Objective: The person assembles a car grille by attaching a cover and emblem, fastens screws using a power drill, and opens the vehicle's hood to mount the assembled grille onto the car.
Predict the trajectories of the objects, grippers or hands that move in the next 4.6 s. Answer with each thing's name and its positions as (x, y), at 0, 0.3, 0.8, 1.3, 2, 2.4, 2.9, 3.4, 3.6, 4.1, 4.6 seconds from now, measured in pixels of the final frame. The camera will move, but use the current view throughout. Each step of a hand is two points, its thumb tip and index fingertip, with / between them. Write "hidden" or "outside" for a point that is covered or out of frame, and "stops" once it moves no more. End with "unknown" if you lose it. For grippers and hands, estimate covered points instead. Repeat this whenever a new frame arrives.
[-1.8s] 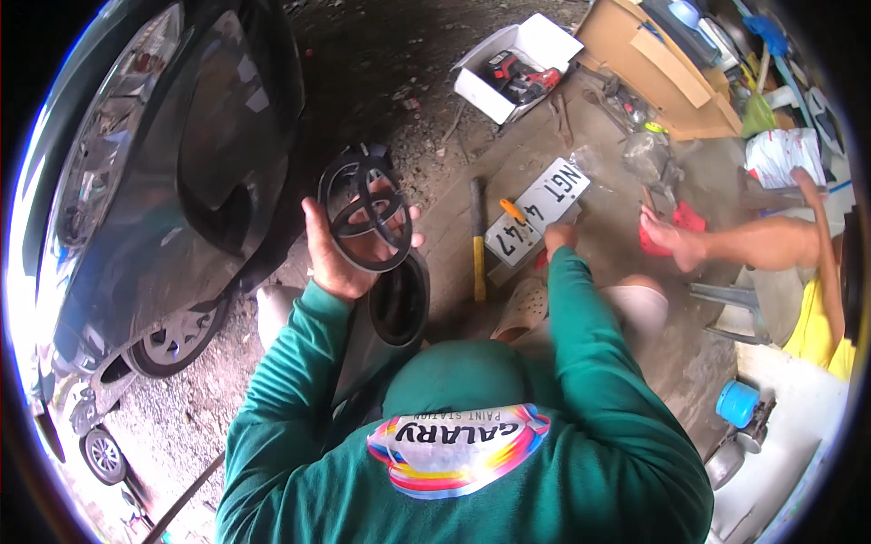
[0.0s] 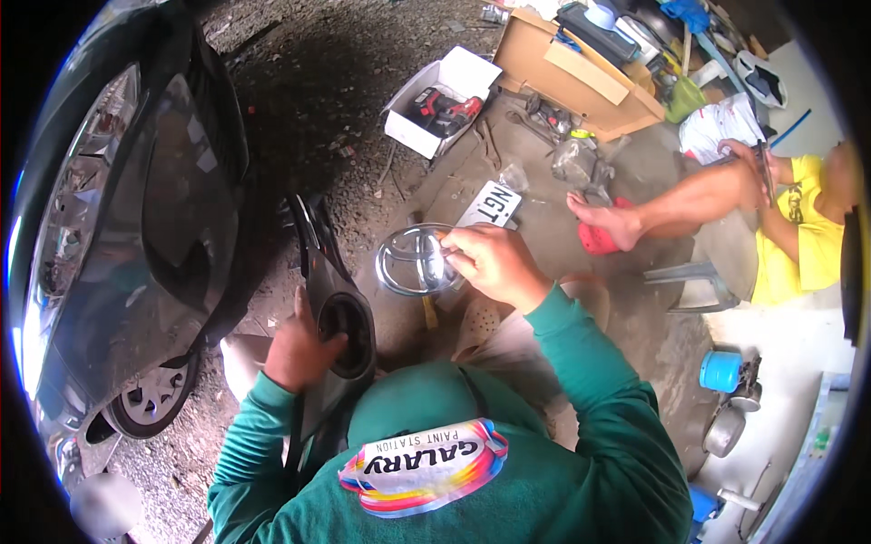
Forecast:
dark gray car grille: (338, 340) (335, 355) (325, 412) (323, 410) (324, 410) (320, 412) (318, 416) (321, 389) (324, 382) (345, 368) (331, 375)
chrome Toyota emblem: (419, 260) (414, 298) (331, 413) (331, 405) (333, 406) (333, 408) (333, 406) (329, 402) (329, 400) (333, 401) (326, 396)
left hand: (340, 336)/(300, 281) (322, 318)/(318, 286) (311, 325)/(328, 338) (315, 323)/(332, 336) (315, 328)/(329, 335) (317, 333)/(332, 338) (319, 404)/(304, 335) (317, 427)/(307, 409) (316, 429)/(306, 410) (313, 429)/(278, 390) (319, 422)/(296, 345)
right hand: (445, 251)/(445, 243) (451, 274)/(439, 261) (353, 377)/(333, 374) (351, 377)/(330, 372) (353, 378)/(333, 371) (354, 378)/(333, 371) (352, 378)/(333, 370) (351, 377)/(328, 366) (360, 360)/(334, 344) (407, 350)/(424, 338) (347, 380)/(336, 343)

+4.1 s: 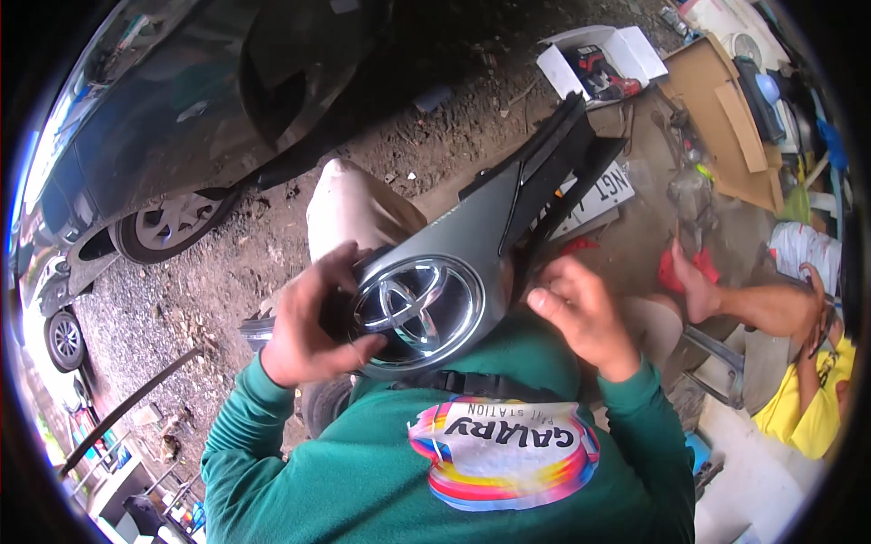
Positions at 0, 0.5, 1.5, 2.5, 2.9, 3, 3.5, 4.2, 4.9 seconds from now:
dark gray car grille: (442, 279) (430, 282) (428, 229) (590, 139) hidden hidden (474, 212) (560, 245) (567, 234)
chrome Toyota emblem: (415, 311) (414, 304) (421, 260) (537, 226) hidden hidden hidden hidden hidden
small silver screw: hidden hidden hidden hidden hidden hidden hidden (660, 297) (608, 207)
left hand: (373, 334)/(353, 273) (388, 330)/(396, 228) (387, 281)/(390, 214) (521, 263)/(458, 62) unknown
right hand: (526, 292)/(540, 286) (463, 301)/(457, 249) (449, 281)/(449, 256) (575, 302)/(556, 152) unknown

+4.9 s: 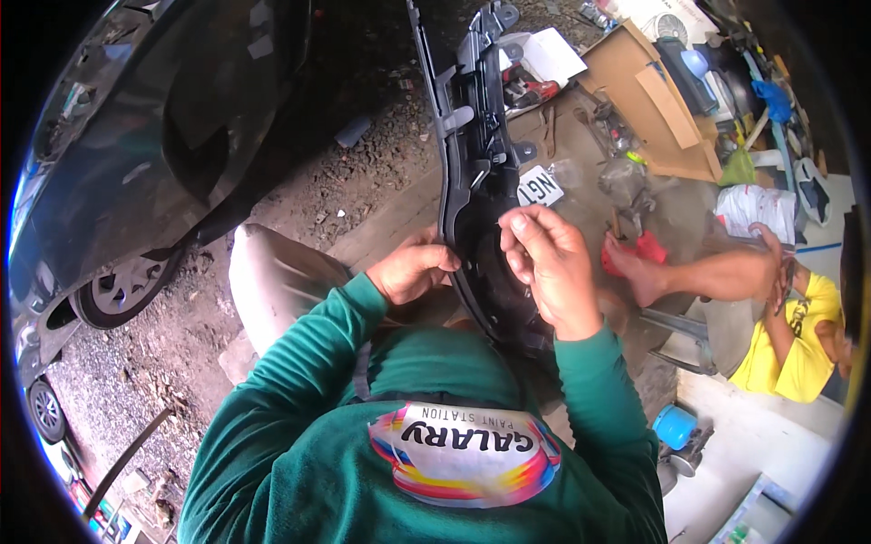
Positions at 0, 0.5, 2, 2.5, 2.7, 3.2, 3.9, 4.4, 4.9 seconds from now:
dark gray car grille: (483, 252) (488, 238) (473, 236) (472, 233) (468, 230) (471, 233) (468, 231) (483, 250) (493, 256)
small silver screw: (514, 220) (499, 191) (470, 204) (465, 204) (468, 202) (471, 203) (468, 204) (461, 197) (471, 197)
small silver screw: hidden hidden hidden hidden hidden hidden hidden (540, 219) (562, 217)
left hand: (450, 256)/(466, 240) (457, 252)/(477, 225) (464, 244)/(471, 234) stops
right hand: (514, 215)/(503, 217) (503, 188)/(489, 180) (474, 198)/(480, 190) (470, 200)/(477, 193) (470, 207)/(477, 195) (469, 204)/(477, 192) (465, 207)/(475, 198) (546, 217)/(543, 201) (570, 216)/(564, 204)

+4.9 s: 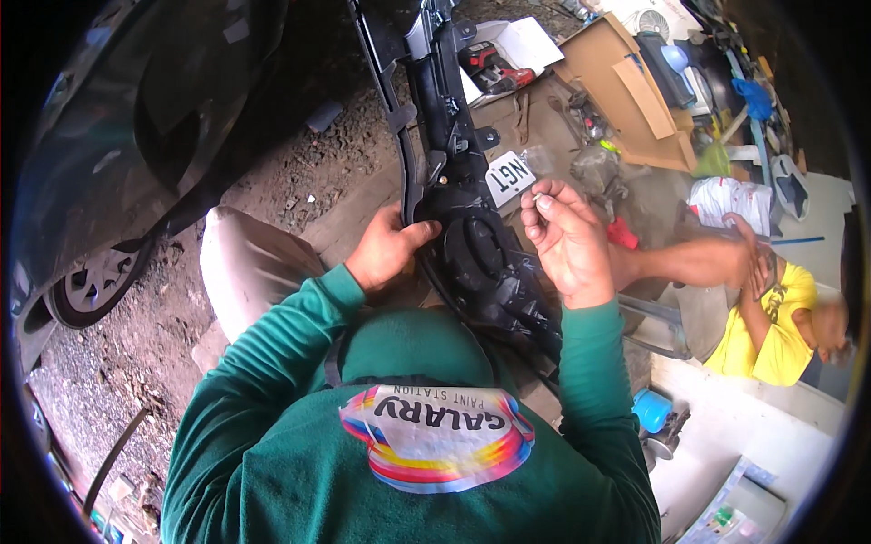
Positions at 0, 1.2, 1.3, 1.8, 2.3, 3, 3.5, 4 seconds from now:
dark gray car grille: (465, 238) (465, 241) (463, 238) (460, 240) (461, 238) (465, 245) (452, 241) (448, 240)
small silver screw: (444, 180) (443, 180) (441, 178) (444, 185) (444, 183) (424, 174) (410, 167) (408, 166)
small silver screw: (536, 199) (478, 210) (476, 209) (478, 211) (481, 209) (545, 236) (594, 259) (525, 318)
left hand: (436, 224)/(442, 210) (437, 225)/(442, 213) (436, 222)/(442, 216) (440, 225)/(443, 219) (439, 223)/(443, 215) (434, 229)/(435, 223) (405, 210)/(414, 203) (405, 210)/(412, 204)
right hand: (544, 197)/(539, 185) (485, 210)/(489, 200) (485, 209)/(488, 198) (485, 211)/(490, 201) (481, 213)/(485, 200) (487, 218)/(490, 190) (598, 253)/(594, 243) (541, 309)/(538, 303)

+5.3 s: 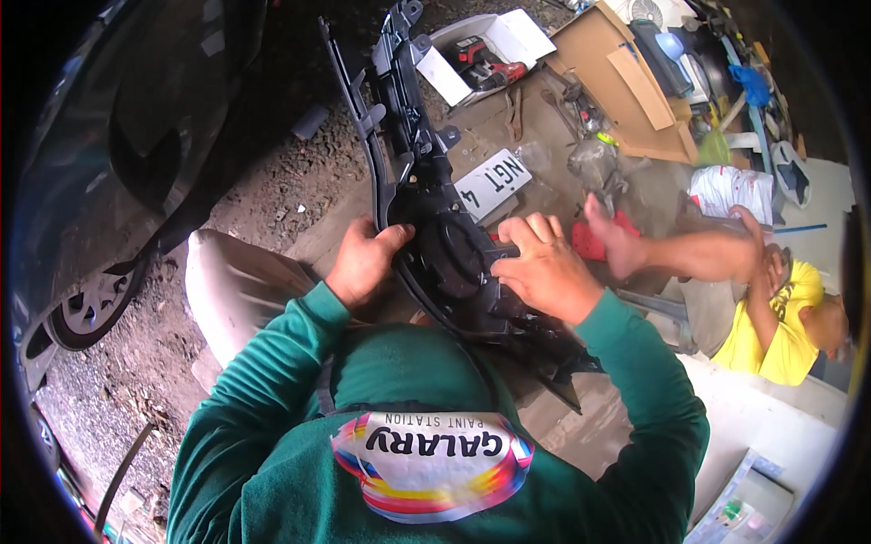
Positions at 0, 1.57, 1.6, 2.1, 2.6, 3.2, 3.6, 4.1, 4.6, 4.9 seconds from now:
dark gray car grille: (442, 248) (443, 246) (447, 246) (447, 249) (448, 250) (442, 253) (442, 255) (441, 256) (440, 253) (425, 256)
left hand: (408, 226)/(413, 223) (390, 223)/(393, 217) (397, 224)/(399, 218) (404, 222)/(410, 221) (408, 225)/(413, 219) (399, 222)/(408, 211) (400, 221)/(410, 211) (396, 219)/(398, 212) (395, 216)/(401, 208) (378, 219)/(385, 213)
right hand: (508, 272)/(510, 273) (495, 277)/(497, 269) (502, 279)/(503, 271) (505, 276)/(510, 269) (507, 278)/(508, 269) (503, 280)/(506, 273) (502, 283)/(507, 276) (571, 275)/(565, 270) (553, 314)/(542, 312) (548, 319)/(551, 315)

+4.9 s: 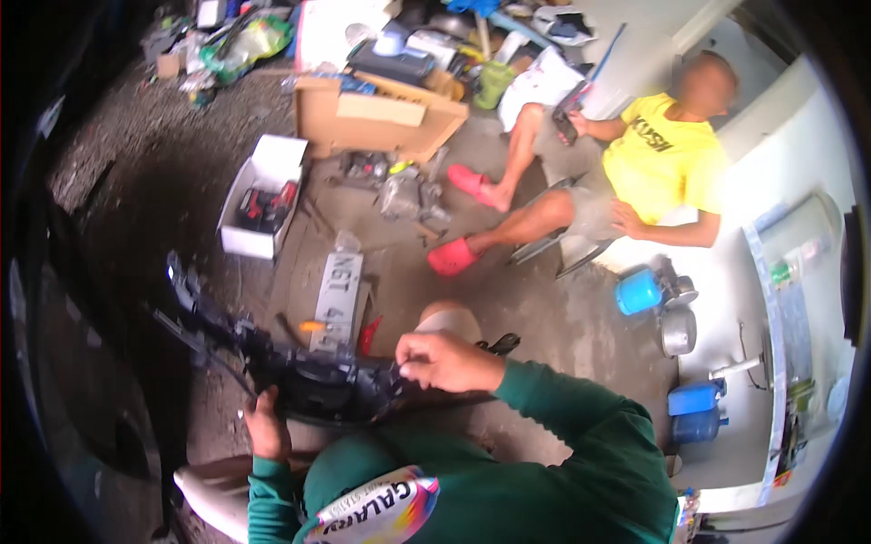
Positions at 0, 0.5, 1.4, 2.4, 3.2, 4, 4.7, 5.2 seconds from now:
dark gray car grille: (320, 384) (323, 383) (322, 379) (315, 377) (321, 381) (318, 383) (246, 400) (154, 403)
left hand: (269, 386)/(273, 377) (273, 380)/(279, 373) (272, 379)/(275, 368) (279, 377)/(286, 372) (278, 379)/(281, 371) (274, 381)/(277, 373) (189, 383)/(196, 373) (118, 420)/(107, 406)
right hand: (408, 365)/(408, 361) (407, 379)/(403, 375) (399, 389)/(401, 382) (393, 387)/(399, 379) (392, 388)/(396, 378) (433, 449)/(404, 442) (266, 339)/(264, 326) (299, 204)/(292, 198)

